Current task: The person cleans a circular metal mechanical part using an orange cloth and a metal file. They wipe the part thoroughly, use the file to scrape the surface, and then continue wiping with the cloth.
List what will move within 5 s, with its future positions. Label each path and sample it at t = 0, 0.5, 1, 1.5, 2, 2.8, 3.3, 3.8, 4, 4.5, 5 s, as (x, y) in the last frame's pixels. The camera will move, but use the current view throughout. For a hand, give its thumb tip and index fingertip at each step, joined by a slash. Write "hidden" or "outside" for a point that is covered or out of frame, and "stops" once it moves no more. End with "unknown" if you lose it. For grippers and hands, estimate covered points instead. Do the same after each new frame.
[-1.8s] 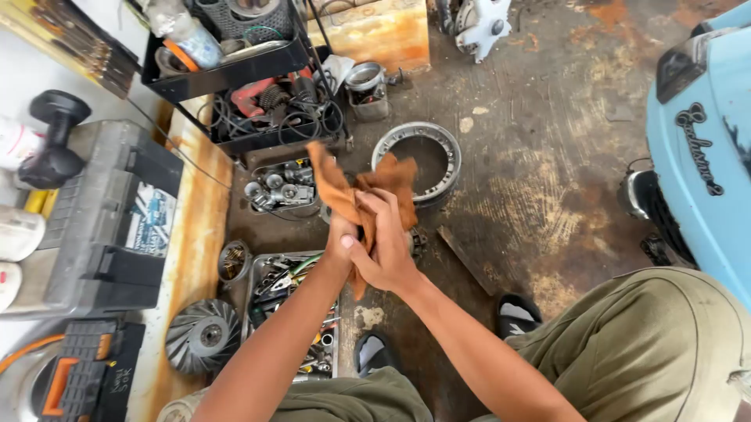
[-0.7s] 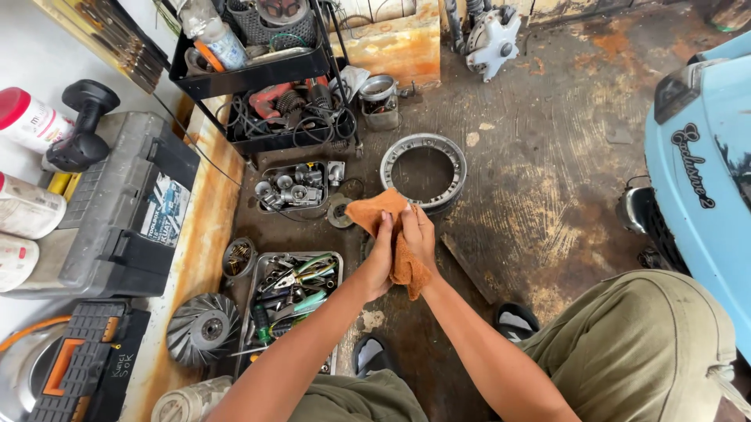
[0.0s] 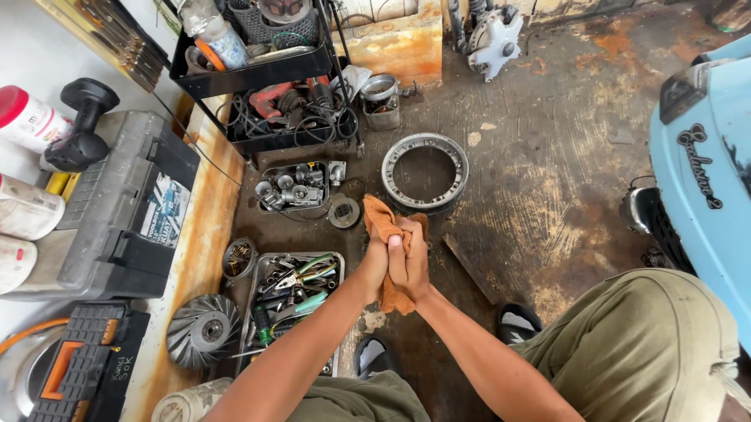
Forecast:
orange cloth: (385, 234) (424, 216) (473, 213) (418, 261) (437, 235) (452, 215) (379, 266) (420, 261) (455, 214) (447, 211) (418, 238)
left hand: (393, 241)/(402, 231) (396, 214)/(427, 217) (336, 193)/(422, 208) (385, 207)/(451, 231) (426, 218)/(435, 227) (318, 183)/(401, 171) (371, 206)/(384, 157) (372, 199)/(437, 179) (328, 189)/(415, 177) (393, 232)/(402, 172) (403, 273)/(412, 206)
right hand: (395, 240)/(390, 231) (443, 188)/(433, 198) (500, 183)/(472, 173) (421, 202)/(404, 231) (447, 177)/(433, 196) (446, 182)/(427, 181) (396, 217)/(388, 190) (412, 214)/(408, 218) (436, 211)/(474, 180) (482, 189)/(449, 173) (419, 206)/(411, 194)

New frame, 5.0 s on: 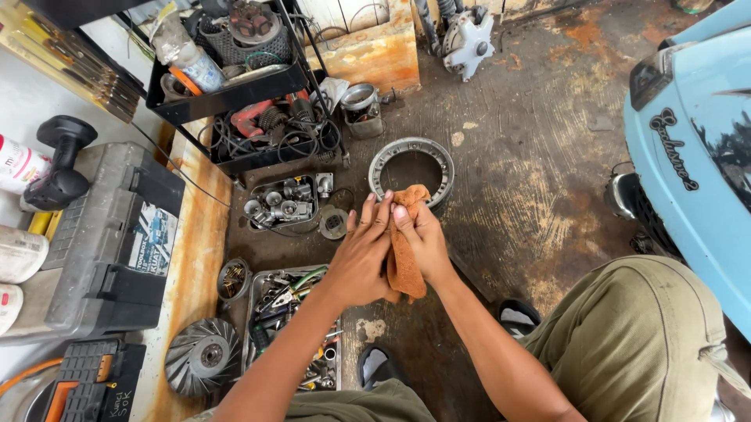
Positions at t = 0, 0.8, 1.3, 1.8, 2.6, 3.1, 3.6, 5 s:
orange cloth: (404, 249) (404, 247) (414, 233) (407, 256) (410, 255) (408, 242) (405, 255) (414, 227)
left hand: (392, 285)/(395, 218) (381, 265)/(392, 206) (377, 260)/(392, 201) (383, 272)/(394, 209) (382, 271)/(395, 218) (387, 268)/(392, 207) (392, 266)/(410, 207) (405, 259)/(397, 189)
right hand: (401, 217)/(394, 206) (391, 221)/(398, 230) (446, 203)/(415, 207) (404, 203)/(397, 234) (407, 210)/(393, 234) (390, 218)/(382, 229) (408, 213)/(399, 222) (415, 195)/(410, 234)

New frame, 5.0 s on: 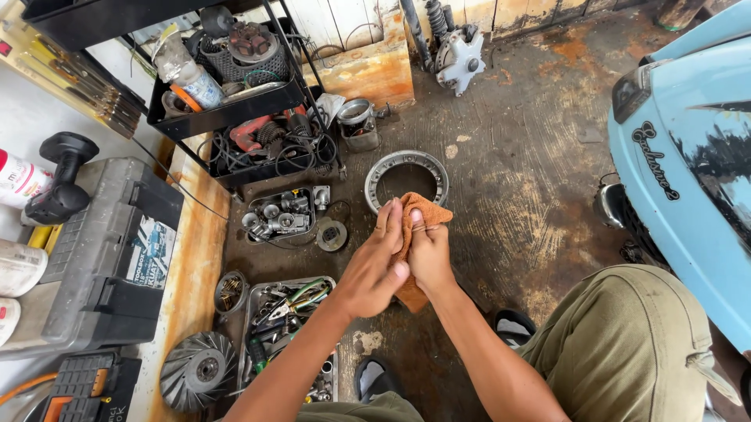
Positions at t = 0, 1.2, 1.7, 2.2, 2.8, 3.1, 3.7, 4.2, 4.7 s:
orange cloth: (411, 234) (373, 249) (408, 227) (401, 243) (407, 232) (393, 236) (399, 253) (395, 245) (391, 260)
left hand: (403, 265)/(394, 197) (264, 207)/(334, 167) (269, 212)/(322, 165) (374, 255)/(360, 190) (294, 212)/(349, 176) (352, 228)/(372, 189) (312, 208)/(366, 198) (314, 209)/(364, 208) (364, 216)/(377, 219)
right hand: (412, 203)/(407, 241) (374, 256)/(364, 234) (436, 218)/(413, 196) (379, 230)/(379, 259) (436, 195)/(412, 206) (374, 227)/(376, 243) (424, 202)/(403, 210) (382, 249)/(382, 236) (377, 236)/(375, 239)

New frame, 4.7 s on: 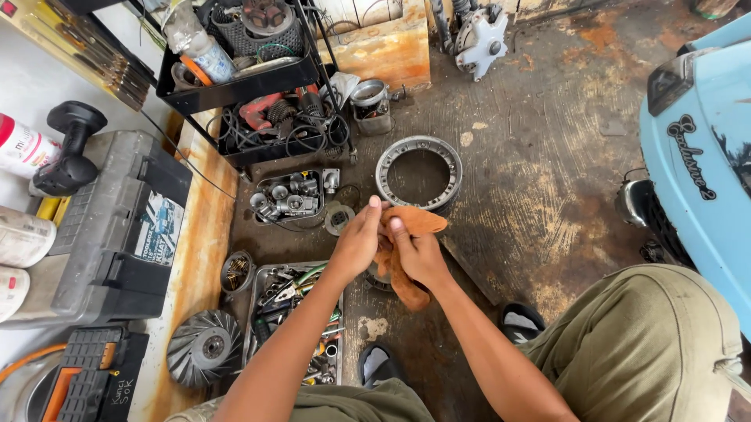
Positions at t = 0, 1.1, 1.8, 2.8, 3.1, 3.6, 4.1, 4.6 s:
orange cloth: (401, 246) (395, 204) (407, 190) (426, 154) (407, 159) (403, 200) (398, 202) (379, 151)
left hand: (377, 200)/(389, 203) (323, 182)/(312, 166) (325, 181)/(313, 161) (353, 140)/(351, 135) (329, 145)/(328, 154) (369, 148)/(379, 165) (362, 152)/(370, 160) (292, 158)/(290, 156)
right hand: (389, 220)/(385, 223) (463, 168)/(455, 162) (485, 145)/(486, 139) (495, 74)/(493, 72) (477, 101)/(485, 95) (398, 168)/(390, 168) (391, 174)/(394, 165) (461, 93)/(464, 100)

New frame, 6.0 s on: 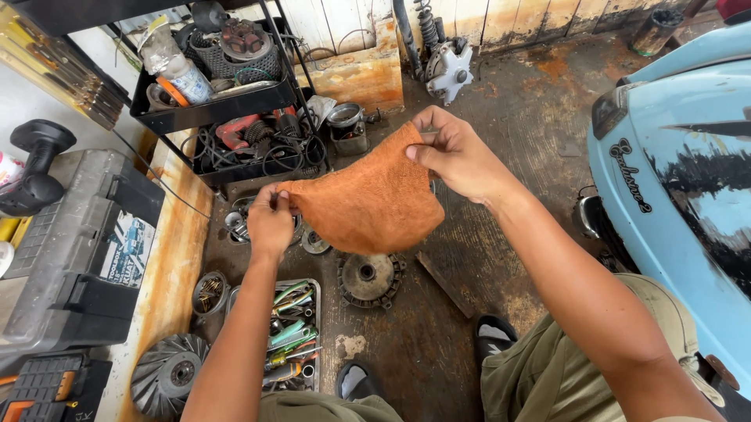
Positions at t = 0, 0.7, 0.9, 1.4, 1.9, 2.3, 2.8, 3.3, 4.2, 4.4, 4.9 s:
orange cloth: (370, 199) (369, 191) (370, 184) (382, 167) (401, 168) (387, 174) (372, 177) (387, 216) (375, 212) (381, 221) (385, 215)
left hand: (284, 193)/(290, 188) (275, 189)/(275, 177) (273, 190)/(274, 179) (288, 175)/(287, 157) (312, 178)/(311, 161) (293, 184)/(303, 167) (291, 186)/(289, 171) (322, 202)/(317, 207) (356, 202)/(360, 190) (342, 195)/(348, 182) (364, 215)/(332, 193)
right hand: (406, 145)/(412, 133) (429, 127)/(428, 118) (434, 124)/(441, 110) (463, 119)/(458, 88) (488, 101)/(485, 90) (470, 111)/(464, 97) (463, 124)/(454, 116) (432, 160)/(433, 161) (401, 195)/(384, 149) (403, 197)/(396, 181) (393, 195)/(388, 195)

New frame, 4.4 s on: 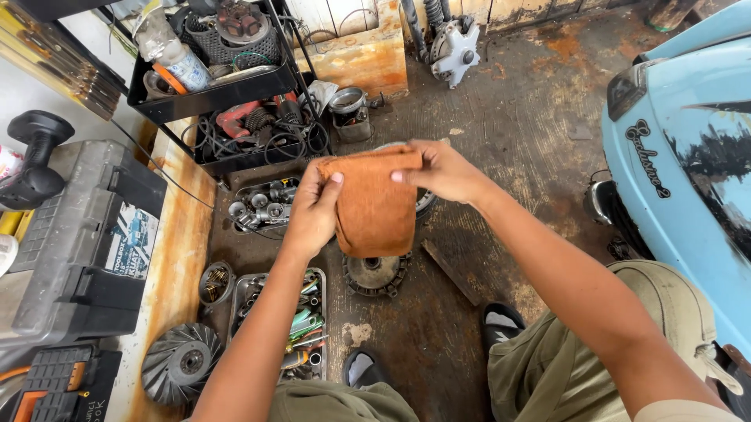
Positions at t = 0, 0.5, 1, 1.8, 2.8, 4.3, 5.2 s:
orange cloth: (375, 202) (380, 195) (367, 170) (374, 211) (370, 202) (389, 194) (429, 208)
left hand: (335, 175)/(341, 162) (358, 196)/(325, 174) (347, 190)/(303, 134) (347, 201)/(344, 173) (340, 190)/(342, 188) (334, 207)/(323, 203) (404, 286)/(374, 264)
right hand: (398, 177)/(390, 161) (387, 175)/(383, 175) (387, 182)/(377, 169) (391, 185)/(373, 148) (392, 175)/(382, 167) (389, 175)/(395, 179) (443, 198)/(442, 199)

